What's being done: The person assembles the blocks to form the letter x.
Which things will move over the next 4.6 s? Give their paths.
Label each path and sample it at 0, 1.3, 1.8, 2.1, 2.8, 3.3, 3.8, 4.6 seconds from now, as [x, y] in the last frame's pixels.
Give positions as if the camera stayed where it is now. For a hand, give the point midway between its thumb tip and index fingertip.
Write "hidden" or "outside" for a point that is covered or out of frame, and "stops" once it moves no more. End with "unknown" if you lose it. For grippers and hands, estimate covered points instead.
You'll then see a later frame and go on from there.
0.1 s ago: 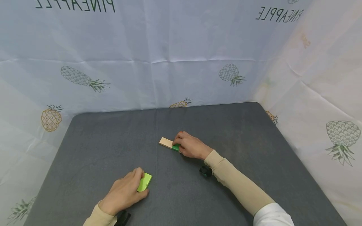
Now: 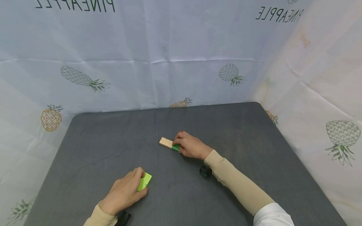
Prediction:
lime green rectangular block: [144, 181] [145, 161] [150, 157] [154, 155] [164, 155] [166, 156] [167, 157] [169, 157]
left hand: [143, 187] [143, 165] [148, 162] [151, 161] [162, 160] [165, 160] [165, 161] [168, 161]

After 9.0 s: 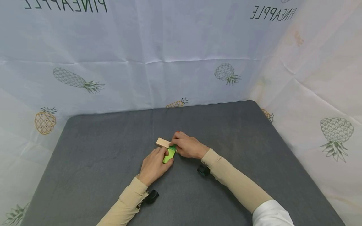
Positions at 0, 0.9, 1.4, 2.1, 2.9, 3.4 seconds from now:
left hand: [170, 160] [165, 152] [158, 151] [158, 143] [148, 101] [129, 65]
right hand: [172, 148] [172, 148] [171, 148] [170, 148] [180, 106] [194, 76]

